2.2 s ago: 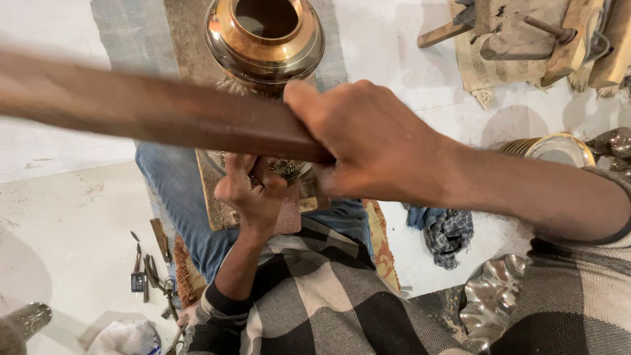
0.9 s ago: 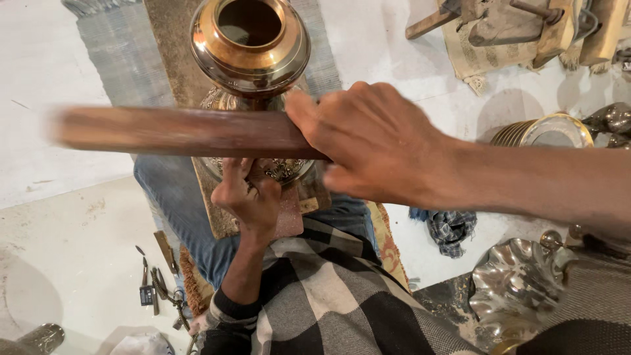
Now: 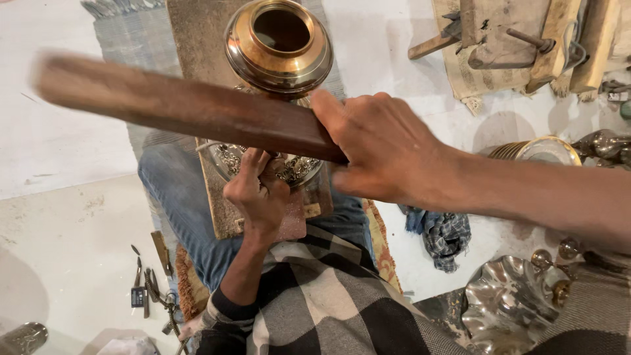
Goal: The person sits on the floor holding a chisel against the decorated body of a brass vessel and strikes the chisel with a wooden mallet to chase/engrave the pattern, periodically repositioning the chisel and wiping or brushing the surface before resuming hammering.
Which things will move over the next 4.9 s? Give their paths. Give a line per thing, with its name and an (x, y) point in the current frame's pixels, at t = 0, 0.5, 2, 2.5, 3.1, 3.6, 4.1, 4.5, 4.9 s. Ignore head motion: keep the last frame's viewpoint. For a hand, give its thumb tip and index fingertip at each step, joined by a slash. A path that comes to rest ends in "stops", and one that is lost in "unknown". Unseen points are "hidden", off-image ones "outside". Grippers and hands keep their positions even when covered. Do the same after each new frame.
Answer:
wooden mallet stick: (207, 111) (252, 101) (234, 117) (225, 85) (244, 126) (207, 104) (246, 123) (242, 124) (231, 118)
small metal chisel: (268, 161) (257, 142) (275, 157) (274, 150) (272, 158) (273, 154) (275, 156) (277, 158) (270, 157)
left hand: (268, 163)/(262, 139) (258, 151)/(253, 130) (269, 158)/(271, 138) (263, 156)/(264, 136) (261, 156)/(261, 134) (260, 155)/(261, 133) (263, 156)/(267, 135) (263, 161)/(270, 141) (258, 161)/(253, 136)
right hand: (363, 154)/(341, 121) (324, 188)/(323, 156) (367, 163)/(357, 138) (353, 155)/(334, 120) (356, 153)/(343, 127) (365, 156)/(344, 131) (371, 155)/(353, 133) (368, 159)/(349, 138) (365, 169)/(349, 133)

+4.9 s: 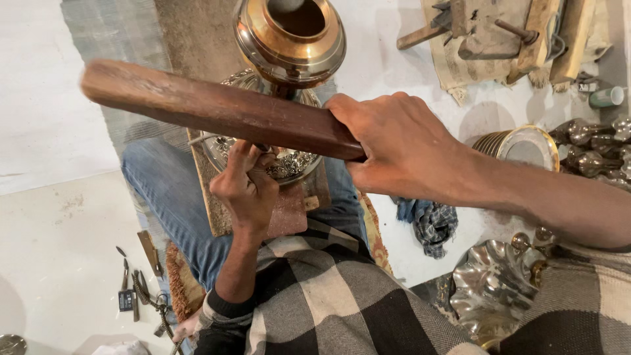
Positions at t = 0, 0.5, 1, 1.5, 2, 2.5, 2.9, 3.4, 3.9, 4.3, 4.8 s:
wooden mallet stick: (227, 109) (198, 105) (200, 122) (222, 114) (175, 93) (238, 127) (238, 124) (201, 105) (244, 114) (232, 119) (183, 114)
small metal chisel: (265, 150) (264, 151) (260, 170) (260, 147) (266, 148) (266, 149) (266, 149) (266, 150) (260, 147) (259, 147) (259, 157)
right hand: (366, 160)/(348, 124) (371, 148)/(349, 114) (345, 151)/(332, 114) (367, 140)/(347, 112) (345, 144)/(325, 108) (365, 142)/(345, 118) (361, 148)/(342, 116) (364, 148)/(345, 120) (379, 154)/(367, 124) (339, 154)/(307, 89) (359, 146)/(336, 116)

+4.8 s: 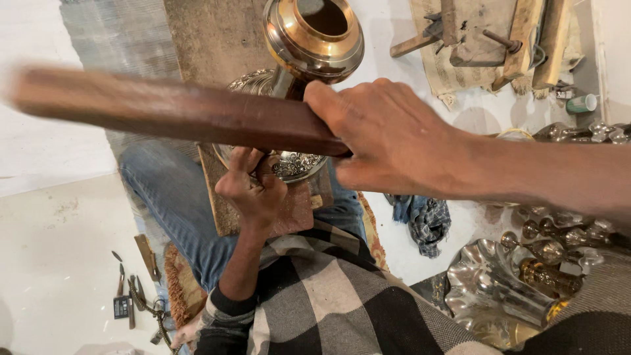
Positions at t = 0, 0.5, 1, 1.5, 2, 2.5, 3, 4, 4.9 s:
wooden mallet stick: (192, 112) (216, 103) (196, 92) (249, 119) (200, 91) (246, 119) (402, 59) (347, 93) (342, 78)
small metal chisel: (262, 158) (265, 145) (263, 143) (265, 147) (266, 143) (268, 151) (154, 154) (211, 114) (167, 160)
engraved brass vase: (291, 89) (291, 89) (291, 89) (291, 89) (291, 89) (291, 89) (291, 89) (300, 111) (284, 97)
left hand: (261, 159)/(252, 135) (258, 146)/(254, 127) (255, 152)/(254, 128) (256, 150)/(249, 123) (258, 152)/(256, 124) (261, 148)/(257, 127) (171, 146)/(145, 135) (243, 103)/(230, 90) (183, 165)/(175, 136)
right hand: (363, 144)/(341, 116) (366, 142)/(346, 108) (356, 149)/(338, 106) (371, 138)/(352, 120) (359, 135)/(334, 105) (361, 141)/(342, 119) (333, 142)/(342, 141) (304, 142)/(315, 141) (317, 141)/(312, 104)

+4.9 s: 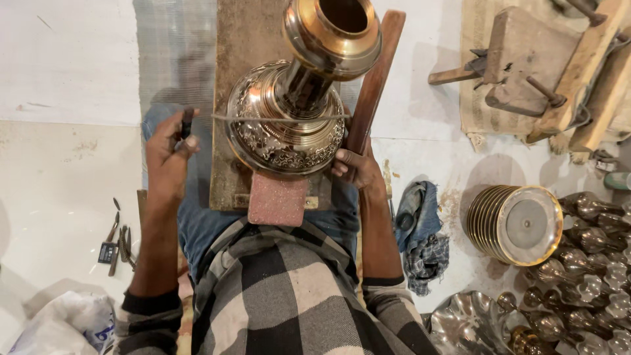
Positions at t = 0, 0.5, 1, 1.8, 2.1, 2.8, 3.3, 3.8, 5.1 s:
wooden mallet stick: (372, 91) (384, 128) (369, 172) (413, 174) (367, 173) (388, 176) (405, 196) (378, 185) (373, 172)
small metal chisel: (185, 126) (276, 142) (301, 154) (307, 157) (303, 159) (305, 161) (304, 166) (307, 170) (312, 163)
left hand: (199, 135)/(198, 106) (263, 150)/(287, 132) (269, 144)/(308, 141) (300, 156)/(318, 141) (293, 156)/(317, 143) (300, 165)/(319, 150) (291, 159)/(322, 149) (303, 171)/(322, 158) (301, 168)/(325, 151)
right hand: (331, 146)/(337, 109) (331, 160)/(342, 157) (350, 190)/(356, 183) (394, 184)/(404, 173) (391, 193)/(399, 178) (391, 187)/(394, 179) (390, 181)/(389, 184) (386, 194)/(393, 187) (370, 191)/(374, 188)

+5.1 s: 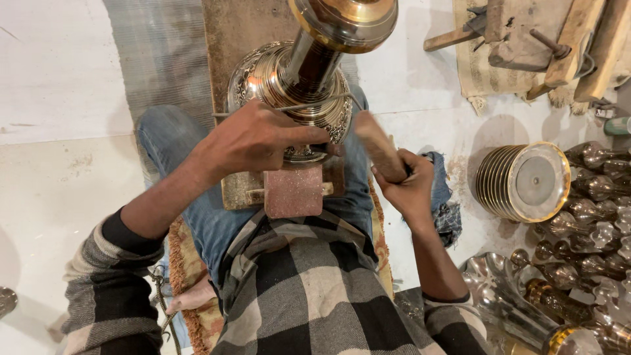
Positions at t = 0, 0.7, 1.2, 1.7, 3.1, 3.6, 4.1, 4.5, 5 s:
wooden mallet stick: (380, 150) (378, 161) (430, 187) (379, 170) (378, 166) (370, 164) (419, 186) (420, 185) (375, 180)
small metal chisel: (319, 149) (316, 152) (315, 155) (317, 160) (319, 153) (323, 158) (324, 157) (323, 160) (323, 162)
left hand: (309, 155)/(332, 135) (303, 157)/(330, 138) (307, 159)/(324, 146) (307, 167)/(323, 150) (308, 167)/(324, 144) (310, 152)/(339, 149) (295, 151)/(339, 150) (302, 156)/(336, 149) (313, 171)/(339, 154)
right hand: (379, 169)/(383, 166) (391, 175)/(398, 167) (390, 167)/(395, 166) (392, 171)/(393, 171) (386, 175)/(388, 174) (360, 181)/(367, 178) (381, 175)/(392, 177) (382, 178)/(394, 178) (391, 177)/(390, 182)

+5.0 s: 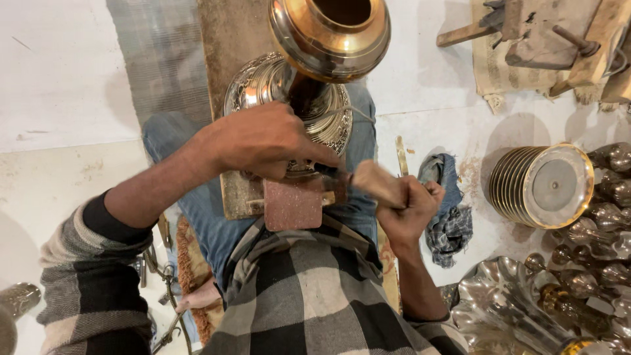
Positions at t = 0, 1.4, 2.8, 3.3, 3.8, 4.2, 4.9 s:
wooden mallet stick: (381, 185) (431, 216) (377, 190) (369, 192) (402, 216) (365, 197) (359, 201)
small metal chisel: (325, 170) (326, 171) (326, 140) (325, 173) (323, 172) stops
left hand: (315, 179)/(342, 162) (296, 154)/(341, 162) (292, 136)/(334, 128) (308, 149)/(350, 168) (298, 151)/(335, 163) (295, 149)/(330, 161) (299, 151)/(333, 167)
right hand: (398, 182)/(396, 187) (378, 189)/(390, 194) (351, 195)/(359, 194) (352, 188)/(364, 186) (368, 179)/(380, 179) (367, 177)/(374, 178) (364, 179)/(369, 186)

